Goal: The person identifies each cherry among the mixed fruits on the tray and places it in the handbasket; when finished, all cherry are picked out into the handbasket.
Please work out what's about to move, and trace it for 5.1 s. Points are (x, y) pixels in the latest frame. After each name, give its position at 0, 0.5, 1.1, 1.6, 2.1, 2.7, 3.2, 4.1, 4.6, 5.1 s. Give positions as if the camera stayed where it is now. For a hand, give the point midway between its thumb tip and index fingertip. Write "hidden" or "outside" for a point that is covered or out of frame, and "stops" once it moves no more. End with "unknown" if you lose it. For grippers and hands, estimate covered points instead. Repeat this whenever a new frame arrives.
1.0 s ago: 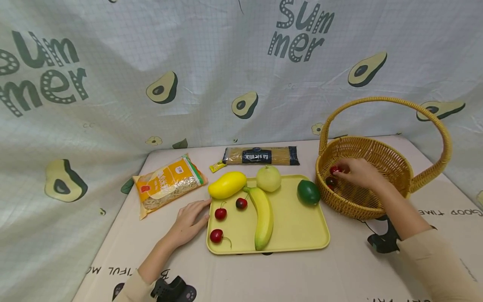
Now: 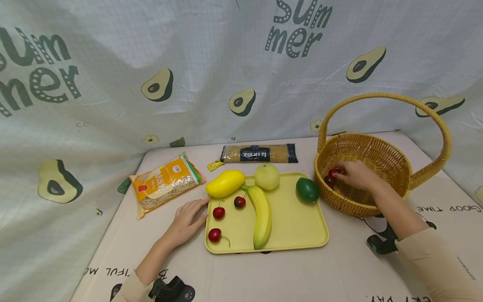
right hand: (330, 173) (330, 171) (332, 164) (327, 162) (309, 169) (267, 202) (239, 229) (213, 246) (212, 247) (217, 247)

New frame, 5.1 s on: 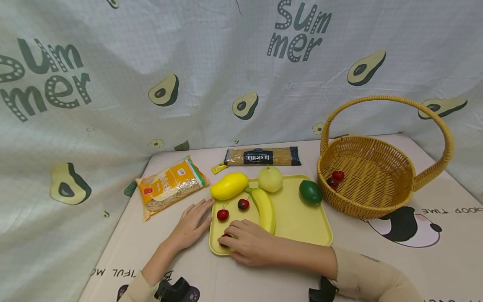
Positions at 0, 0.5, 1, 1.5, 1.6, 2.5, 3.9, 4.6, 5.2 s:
red cherry: (225, 240) (231, 241) (235, 243) (236, 245) (236, 245) (238, 242) (287, 200) (319, 184) (341, 182)
right hand: (221, 248) (228, 246) (231, 246) (233, 246) (233, 246) (234, 242) (285, 201) (317, 187) (340, 184)

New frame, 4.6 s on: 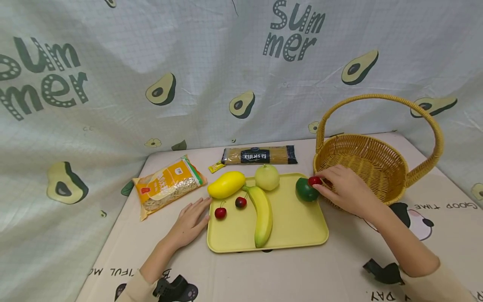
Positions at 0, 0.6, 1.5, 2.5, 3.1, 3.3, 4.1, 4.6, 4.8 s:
red cherry: (315, 181) (336, 179) (337, 188) hidden hidden hidden (338, 192) stops
right hand: (313, 185) (336, 181) (333, 192) (331, 183) (330, 172) (324, 173) (273, 193) (248, 207) (240, 212)

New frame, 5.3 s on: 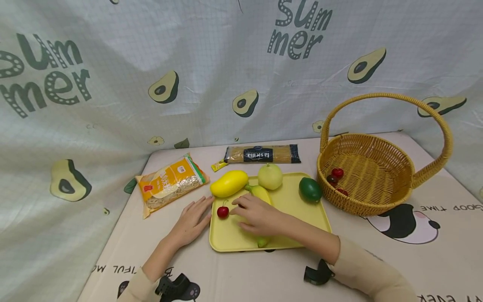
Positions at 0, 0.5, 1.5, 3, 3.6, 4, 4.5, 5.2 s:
red cherry: (223, 212) (223, 212) (218, 211) (222, 215) (233, 220) (237, 221) stops
right hand: (232, 219) (224, 222) (222, 220) (218, 222) (227, 224) (232, 223) stops

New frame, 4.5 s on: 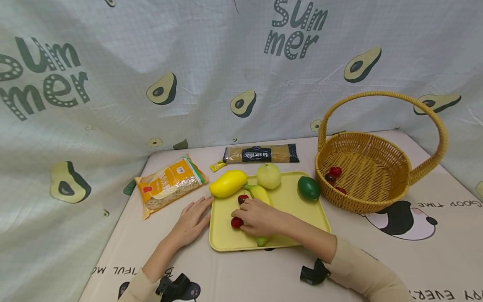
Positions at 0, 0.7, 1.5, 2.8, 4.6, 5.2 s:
red cherry: (237, 222) (237, 222) (248, 209) (274, 193) (323, 170) (336, 169)
right hand: (233, 222) (234, 222) (244, 210) (270, 194) (317, 170) (331, 169)

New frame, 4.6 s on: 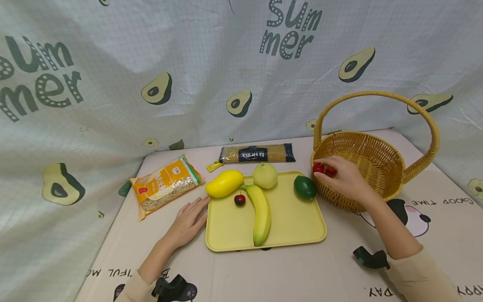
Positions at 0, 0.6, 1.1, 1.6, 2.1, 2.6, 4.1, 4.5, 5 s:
red cherry: (318, 169) (332, 169) (336, 173) (336, 179) (336, 183) (335, 183) hidden hidden (335, 184)
right hand: (312, 170) (327, 168) (330, 174) (331, 180) (330, 182) (332, 182) (324, 170) (302, 175) (269, 187)

